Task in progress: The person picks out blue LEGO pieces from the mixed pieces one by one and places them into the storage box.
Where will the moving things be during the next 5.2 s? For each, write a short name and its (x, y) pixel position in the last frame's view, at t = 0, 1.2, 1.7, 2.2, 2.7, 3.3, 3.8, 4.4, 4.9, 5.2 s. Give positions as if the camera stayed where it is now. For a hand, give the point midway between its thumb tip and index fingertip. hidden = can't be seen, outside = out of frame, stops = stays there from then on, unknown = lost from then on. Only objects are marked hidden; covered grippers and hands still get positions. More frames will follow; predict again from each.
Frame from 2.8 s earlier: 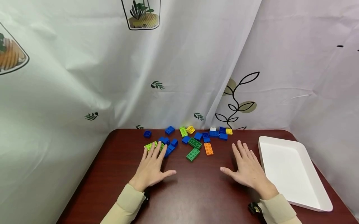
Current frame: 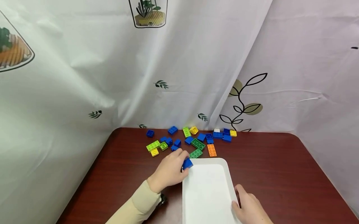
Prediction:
blue square brick: (187, 164) (200, 170) stops
left hand: (186, 165) (199, 171) (199, 170) (199, 170) (202, 169) (185, 146) (179, 142) (177, 143) (178, 144) (181, 146)
right hand: (233, 200) (224, 174) stops

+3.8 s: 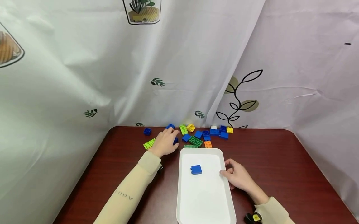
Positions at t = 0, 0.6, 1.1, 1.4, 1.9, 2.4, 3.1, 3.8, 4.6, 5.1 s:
blue square brick: (176, 141) (176, 140) (177, 141) (178, 142) (190, 161) (199, 180) (198, 196) (199, 200) stops
left hand: (176, 139) (174, 141) (175, 142) (178, 143) (190, 164) (200, 185) (201, 200) (198, 176) (172, 148) (169, 150)

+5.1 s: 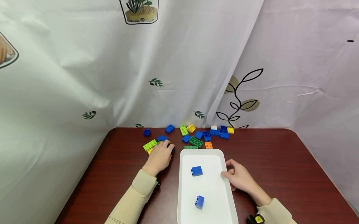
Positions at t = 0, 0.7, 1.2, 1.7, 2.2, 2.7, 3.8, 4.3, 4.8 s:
small blue brick: (172, 150) (173, 153) (174, 152) (186, 165) (194, 182) (197, 192) (194, 198) stops
left hand: (169, 151) (168, 153) (170, 154) (185, 167) (192, 183) (198, 194) (180, 154) (161, 135) (148, 133)

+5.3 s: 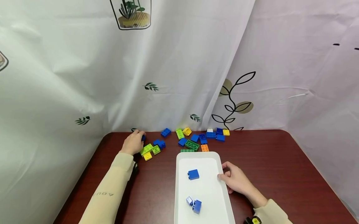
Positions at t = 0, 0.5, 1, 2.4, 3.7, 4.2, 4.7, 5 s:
dark blue square brick: (144, 138) (150, 139) (172, 155) (189, 202) stops
left hand: (140, 138) (149, 140) (172, 157) (193, 205) (168, 152) (161, 144) (161, 146) (165, 147)

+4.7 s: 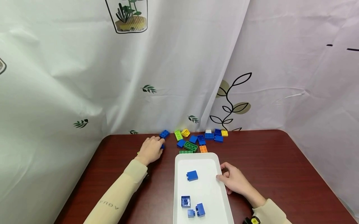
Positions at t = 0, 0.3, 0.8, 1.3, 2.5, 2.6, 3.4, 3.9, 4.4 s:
blue square brick: (162, 146) (166, 148) (180, 159) (195, 178) (203, 199) stops
left hand: (160, 147) (164, 149) (179, 160) (192, 180) (200, 192) (197, 187) (162, 147) (153, 145) (154, 145)

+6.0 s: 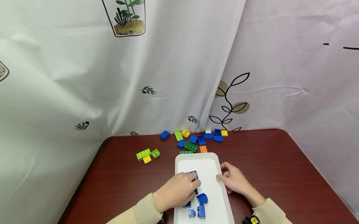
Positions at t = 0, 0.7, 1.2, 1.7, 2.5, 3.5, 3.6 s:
blue rectangular brick: (165, 134) (165, 134) (165, 134) (165, 134) (168, 137) (172, 145) (174, 147)
left hand: (195, 194) (193, 178) (177, 150) (167, 139) (164, 138) (171, 145) (174, 148)

